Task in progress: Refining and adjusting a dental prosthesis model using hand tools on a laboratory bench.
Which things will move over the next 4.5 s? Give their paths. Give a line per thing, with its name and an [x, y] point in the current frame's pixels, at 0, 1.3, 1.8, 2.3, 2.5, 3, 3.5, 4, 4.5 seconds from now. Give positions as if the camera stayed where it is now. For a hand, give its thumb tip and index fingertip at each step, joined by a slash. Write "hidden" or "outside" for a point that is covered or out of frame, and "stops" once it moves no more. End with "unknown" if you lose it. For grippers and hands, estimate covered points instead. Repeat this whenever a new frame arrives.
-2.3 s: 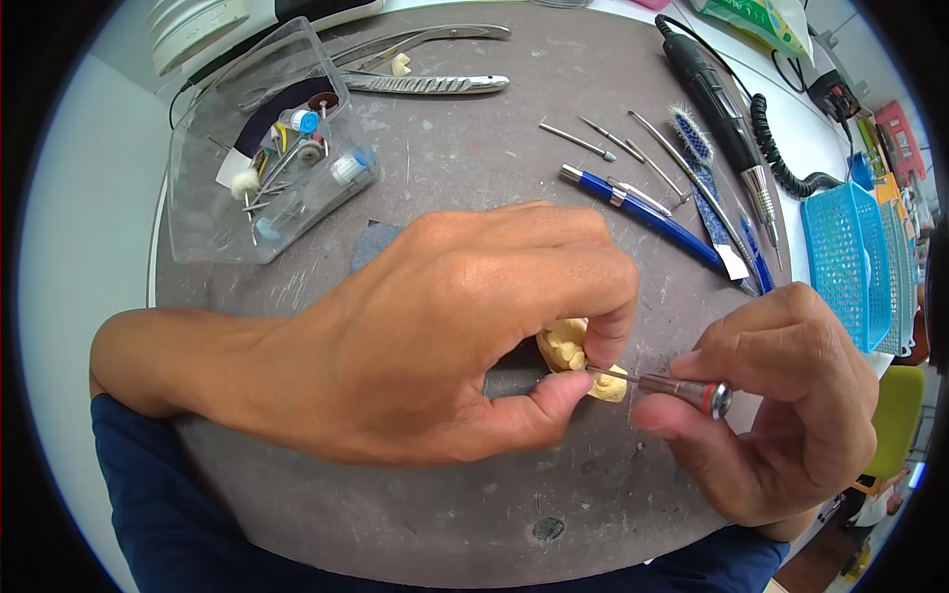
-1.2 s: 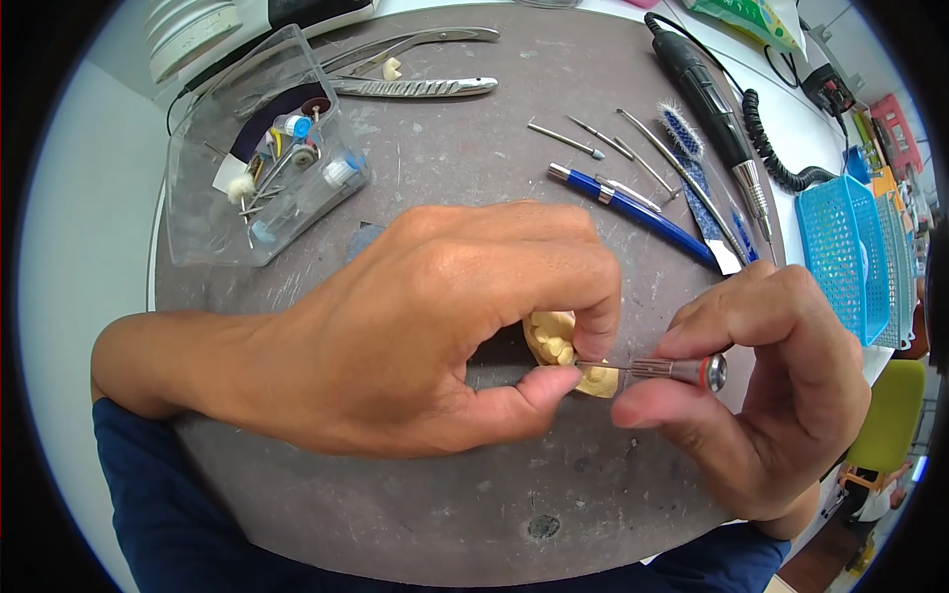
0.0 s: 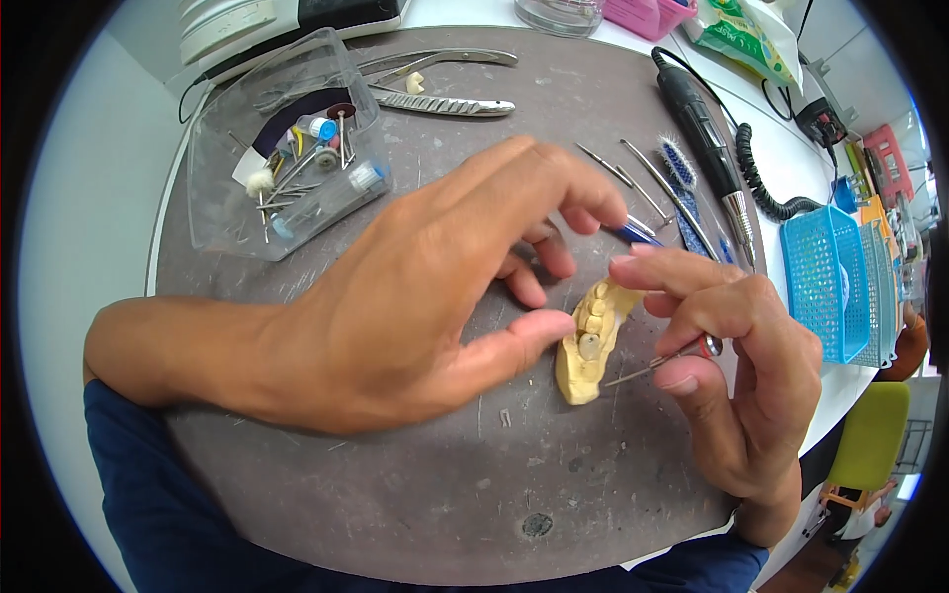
yellow plaster dental model: [593, 337] [603, 369] [599, 370] [602, 375] [596, 373] [599, 377] [601, 383] [604, 370] [602, 368]
small metal screwdriver with red ring: [667, 357] [663, 378] [685, 350] [668, 374] [652, 375] [642, 360] [615, 353] [650, 334] [652, 331]
left hand: [563, 350]/[609, 224] [529, 370]/[554, 370] [531, 377]/[552, 349] [520, 368]/[562, 362] [515, 364]/[559, 359] [516, 368]/[556, 345] [517, 361]/[563, 325] [521, 363]/[561, 341] [521, 367]/[564, 348]
right hand: [636, 413]/[676, 349] [609, 424]/[672, 355] [637, 397]/[692, 339] [621, 396]/[677, 345] [617, 393]/[662, 344] [629, 364]/[642, 304] [658, 361]/[661, 340] [650, 368]/[648, 282] [667, 338]/[708, 286]

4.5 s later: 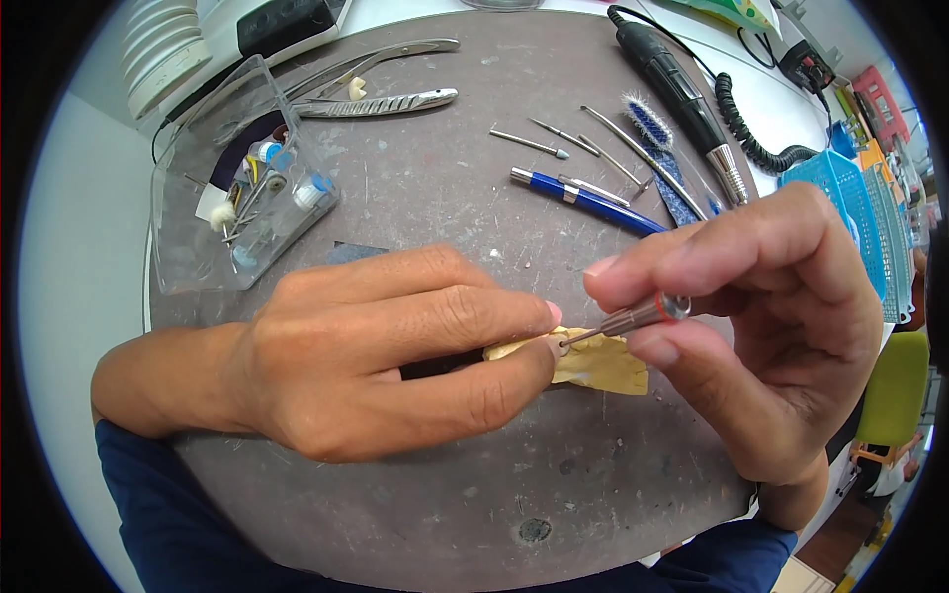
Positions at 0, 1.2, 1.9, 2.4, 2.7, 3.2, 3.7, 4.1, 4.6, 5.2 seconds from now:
yellow plaster dental model: [584, 362] [584, 362] [579, 365] [574, 365] [572, 367] [585, 366] [582, 366] [601, 374] [529, 364] [524, 356]
small metal screwdriver with red ring: [626, 320] [628, 314] [626, 320] [613, 334] [573, 343] [628, 333] [626, 327] [662, 328] [617, 309] [634, 303]
left hand: [498, 367]/[538, 345] [497, 365]/[538, 344] [493, 374]/[528, 356] [480, 387]/[529, 357] [472, 404]/[505, 359] [490, 360]/[537, 334] [508, 373]/[543, 351] [508, 373]/[549, 357] [461, 348]/[531, 332] [460, 350]/[514, 333]
right hand: [645, 327]/[690, 260] [620, 337]/[660, 220] [622, 336]/[673, 257] [622, 340]/[655, 291] [641, 346]/[625, 332] [612, 344]/[677, 259] [631, 347]/[690, 262] [616, 350]/[685, 246] [589, 346]/[643, 302] [616, 319]/[647, 253]

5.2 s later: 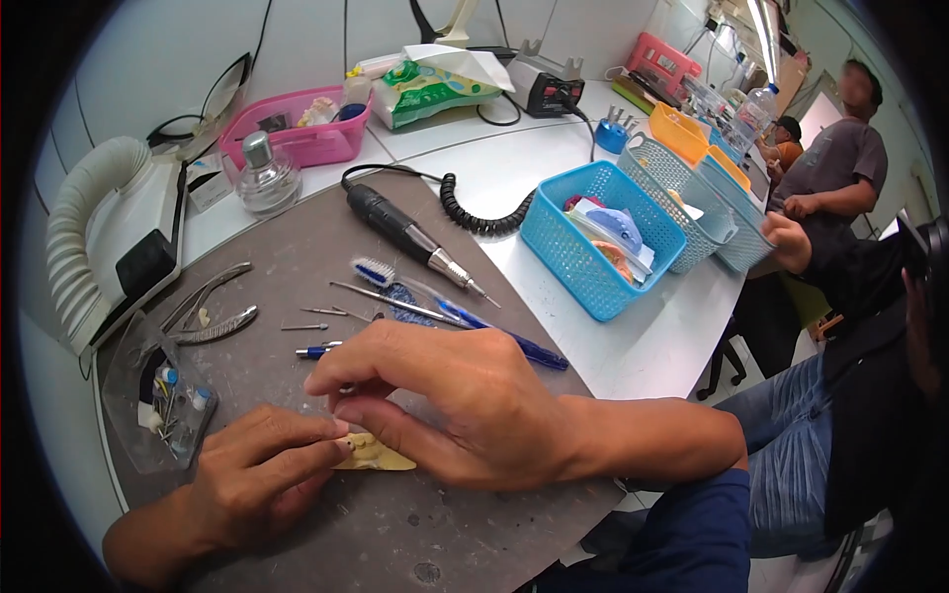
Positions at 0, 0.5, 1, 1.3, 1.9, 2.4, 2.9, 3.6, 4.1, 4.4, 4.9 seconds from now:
yellow plaster dental model: [368, 452] [385, 443] [390, 445] [386, 451] [379, 439] [383, 437] [378, 444] stops
small metal screwdriver with red ring: [365, 397] [374, 391] [377, 398] [375, 406] [381, 409] [381, 401] [385, 417] [390, 425] [382, 426] [372, 433] [385, 415]
left hand: [331, 462]/[346, 438] [337, 451]/[352, 426] [345, 456]/[355, 427] [340, 452]/[354, 424] [358, 445]/[363, 413] [358, 441]/[360, 413] [358, 451]/[353, 428] [389, 466]/[350, 432] [385, 463]/[355, 432] [377, 459]/[355, 431] [372, 455]/[356, 431]
right hand: [357, 409]/[336, 373] [385, 394]/[373, 345] [387, 400]/[378, 354] [388, 407]/[368, 368] [410, 406]/[364, 391] [400, 411]/[382, 382] [405, 432]/[377, 397] [439, 416]/[369, 381] [408, 436]/[375, 411] [402, 451]/[366, 430] [405, 409]/[404, 355]

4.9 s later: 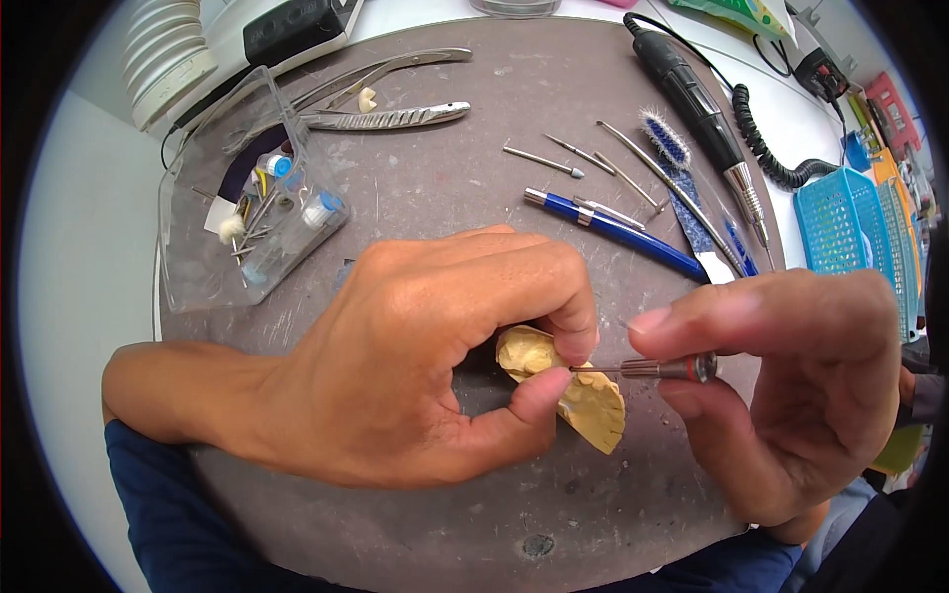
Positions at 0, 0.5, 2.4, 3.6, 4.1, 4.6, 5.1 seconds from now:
yellow plaster dental model: [571, 387] [569, 385] [573, 387] [546, 396] [526, 400] stops
small metal screwdriver with red ring: [645, 369] [630, 375] [626, 385] [598, 431] [616, 423] [613, 439] [578, 431]
left hand: [555, 392]/[550, 351] [550, 404]/[548, 347] [566, 395]/[553, 347] [527, 373]/[626, 334] [528, 468]/[542, 386] [520, 466]/[527, 408] [517, 449]/[536, 421]
right hand: [670, 369]/[737, 305] [667, 367]/[684, 338] [640, 395]/[670, 367] [625, 446]/[620, 455] [623, 439]/[642, 411] [580, 474]/[620, 408] [606, 460]/[597, 446]

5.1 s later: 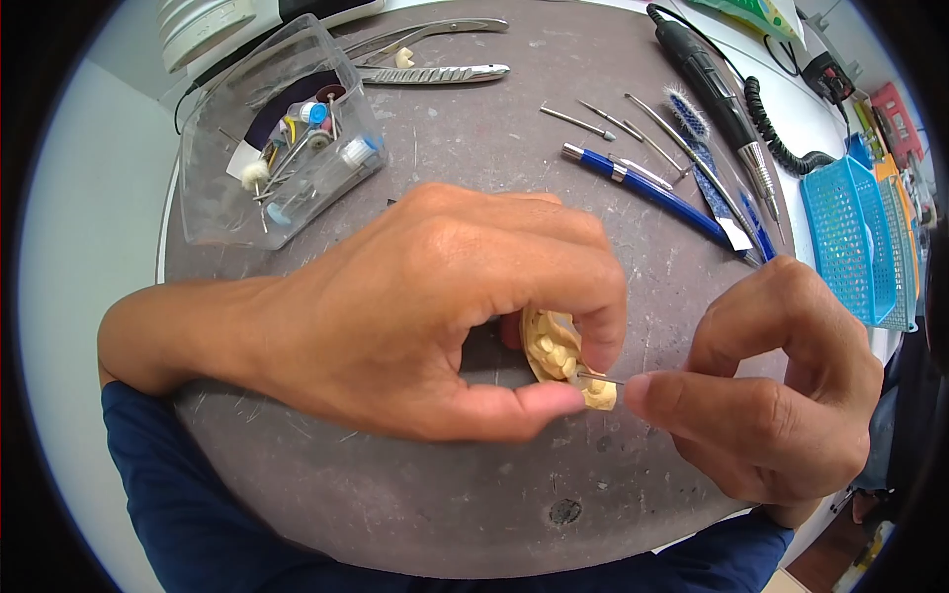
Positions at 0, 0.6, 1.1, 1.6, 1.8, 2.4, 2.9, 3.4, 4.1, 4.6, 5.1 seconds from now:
small metal screwdriver with red ring: [612, 381] [614, 392] [636, 396] [627, 396] [626, 395] [641, 389] [656, 391] [651, 383] [649, 386] [641, 393] [645, 383]
left hand: [547, 404]/[570, 370] [556, 396]/[563, 365] [562, 408]/[560, 365] [562, 408]/[556, 358] [562, 410]/[558, 358] [568, 425]/[543, 354] [555, 407]/[571, 356] [541, 387]/[569, 364] [542, 388]/[563, 364] [533, 385]/[546, 362] [528, 387]/[558, 370]
right hand: [637, 414]/[637, 391] [627, 439]/[648, 399] [630, 426]/[674, 397] [632, 420]/[662, 410] [634, 417]/[651, 398] [665, 391]/[662, 352] [622, 469]/[720, 286] [615, 424]/[685, 362] [615, 428]/[672, 362] [604, 445]/[665, 362] [593, 439]/[662, 363]

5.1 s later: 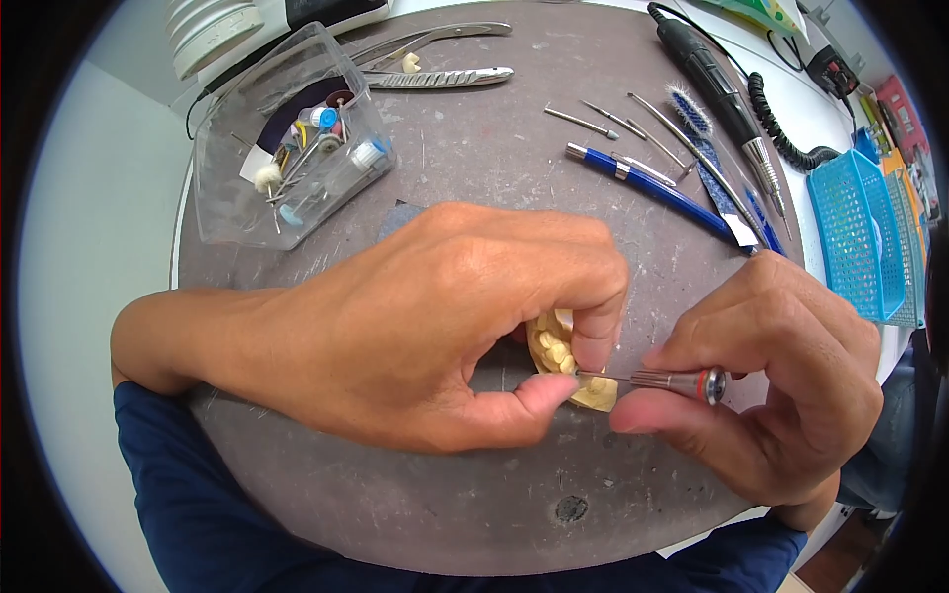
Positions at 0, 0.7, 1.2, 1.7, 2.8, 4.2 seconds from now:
yellow plaster dental model: [562, 359] [557, 356] [558, 356] [564, 357] [570, 357] [557, 262]
small metal screwdriver with red ring: [654, 380] [637, 386] [653, 372] [656, 380] [661, 385] [677, 272]
left hand: [539, 385]/[569, 367] [543, 382]/[544, 362] [541, 386]/[564, 367] [542, 379]/[566, 365] [541, 381]/[583, 345] [534, 289]/[559, 266]
right hand: [602, 436]/[670, 359] [589, 409]/[643, 357] [595, 440]/[681, 350] [606, 421]/[680, 360] [634, 407]/[677, 358] [810, 149]/[824, 160]

